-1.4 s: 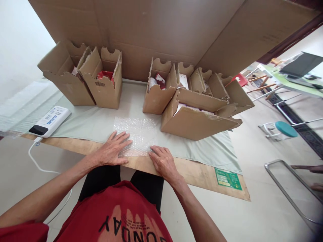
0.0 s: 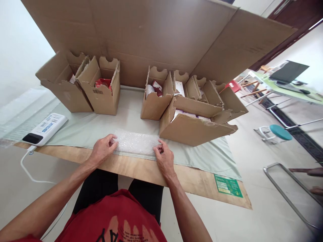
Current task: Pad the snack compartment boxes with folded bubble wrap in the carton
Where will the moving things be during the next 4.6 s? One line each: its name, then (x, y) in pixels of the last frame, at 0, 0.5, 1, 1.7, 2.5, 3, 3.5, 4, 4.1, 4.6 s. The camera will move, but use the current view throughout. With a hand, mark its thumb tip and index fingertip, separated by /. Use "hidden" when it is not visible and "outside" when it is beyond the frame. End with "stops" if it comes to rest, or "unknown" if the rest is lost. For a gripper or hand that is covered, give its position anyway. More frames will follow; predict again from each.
clear bubble wrap sheet: (137, 144) (134, 143) (141, 143) (134, 143) (135, 144) (145, 153) (226, 101) (201, 115) (201, 116) (211, 116)
left hand: (117, 142)/(117, 139) (115, 143)/(114, 140) (117, 139)/(117, 133) (132, 150)/(134, 147) (116, 141)/(115, 142) (127, 144)/(122, 148) (186, 98)/(184, 102) (181, 108)/(181, 109) (184, 106)/(183, 106) (198, 105)/(191, 112)
right hand: (155, 147)/(157, 140) (151, 143)/(153, 144) (157, 146)/(163, 138) (145, 151)/(143, 149) (153, 144)/(152, 144) (164, 158)/(163, 153) (257, 106)/(256, 105) (220, 120)/(217, 120) (221, 120)/(220, 118) (230, 112)/(228, 121)

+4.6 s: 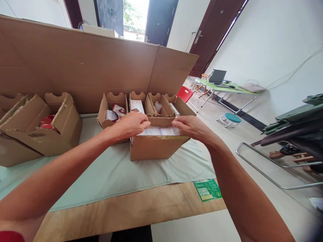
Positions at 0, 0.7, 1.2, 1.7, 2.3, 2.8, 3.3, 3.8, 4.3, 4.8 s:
clear bubble wrap sheet: (158, 131) (88, 112) stops
cardboard box of white and purple snack packs: (157, 139) (154, 155) (151, 165) (60, 175) (67, 159) (81, 133) (86, 121) stops
cardboard box of red snack bags: (47, 125) (47, 125) (47, 125) (47, 125) (47, 125) (47, 125) (47, 125) (47, 125) (40, 129) (90, 181)
left hand: (145, 123)/(142, 130) (131, 174)/(125, 157) (124, 191)/(111, 167) (77, 232)/(36, 224) (93, 211)/(71, 195) (109, 166)/(95, 151) (102, 158)/(95, 143) (69, 169)/(67, 160) (31, 174)/(27, 167) unknown
right hand: (174, 123)/(176, 130) (167, 165)/(172, 157) (167, 175)/(174, 162) (95, 139)/(95, 128) (95, 151)/(99, 136) (110, 160)/(110, 153) (111, 158)/(111, 152) (80, 157)/(81, 145) (47, 141)/(43, 144) (128, 170)/(128, 156)

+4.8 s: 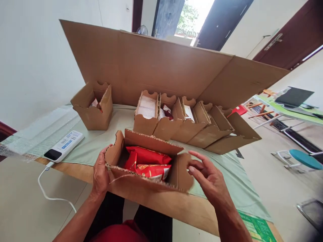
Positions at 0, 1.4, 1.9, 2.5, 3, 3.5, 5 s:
cardboard box of red snack bags: (147, 164) (187, 147) stops
clear bubble wrap sheet: hidden (49, 125) (48, 129) (112, 172) (135, 168) (144, 225) (150, 181)

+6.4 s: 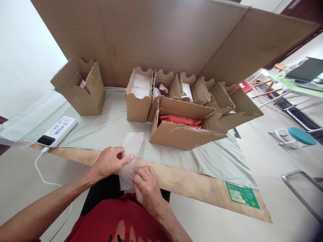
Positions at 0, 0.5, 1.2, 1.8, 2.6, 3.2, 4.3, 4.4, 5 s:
clear bubble wrap sheet: (130, 161) (128, 165) (113, 146) (120, 141) (122, 140) (122, 141) (124, 145) (125, 145) (113, 135)
left hand: (132, 155)/(120, 161) (128, 159)/(119, 162) (106, 155)/(105, 157) (110, 144)/(116, 141) (119, 145)/(120, 134) (108, 167)/(116, 147) (102, 145)/(97, 145) (101, 144)/(97, 145) (96, 142)/(90, 145)
right hand: (137, 177)/(129, 179) (131, 182)/(127, 188) (139, 138)/(133, 136) (130, 140)/(125, 134) (142, 168)/(135, 160) (140, 159)/(134, 159) (145, 147)/(148, 143) (145, 146)/(148, 143) (136, 133)/(134, 122)

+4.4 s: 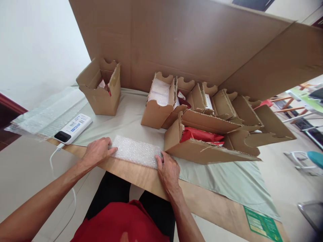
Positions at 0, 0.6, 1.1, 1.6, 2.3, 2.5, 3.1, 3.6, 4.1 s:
clear bubble wrap sheet: (137, 151) (128, 141) (132, 148) (133, 149) (133, 147) (133, 146) (134, 148) (139, 157) (244, 151)
left hand: (113, 148)/(109, 148) (110, 146)/(103, 148) (115, 161)/(111, 161) (122, 157)/(125, 144) (123, 153)/(125, 139) (124, 163)/(132, 155) (128, 151)/(132, 144) (140, 157)/(133, 141) (166, 160)/(163, 134)
right hand: (158, 155)/(160, 152) (152, 142)/(151, 130) (138, 167)/(129, 163) (140, 163)/(139, 155) (135, 168)/(132, 159) (137, 163)/(133, 159) (137, 165)/(132, 157) (148, 165)/(147, 156) (261, 163)/(253, 154)

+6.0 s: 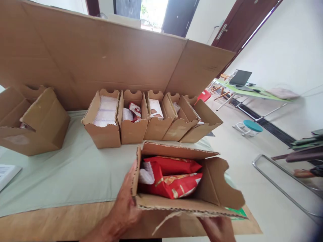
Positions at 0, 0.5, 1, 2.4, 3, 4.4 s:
cardboard box of red snack bags: (181, 180) (172, 180) (148, 176) (72, 177) (68, 150) (76, 119)
right hand: (189, 199)/(191, 206) (180, 201)/(183, 201) (162, 199)/(163, 193) (99, 241)/(102, 201) (84, 229)/(73, 196) (99, 159)/(98, 149)

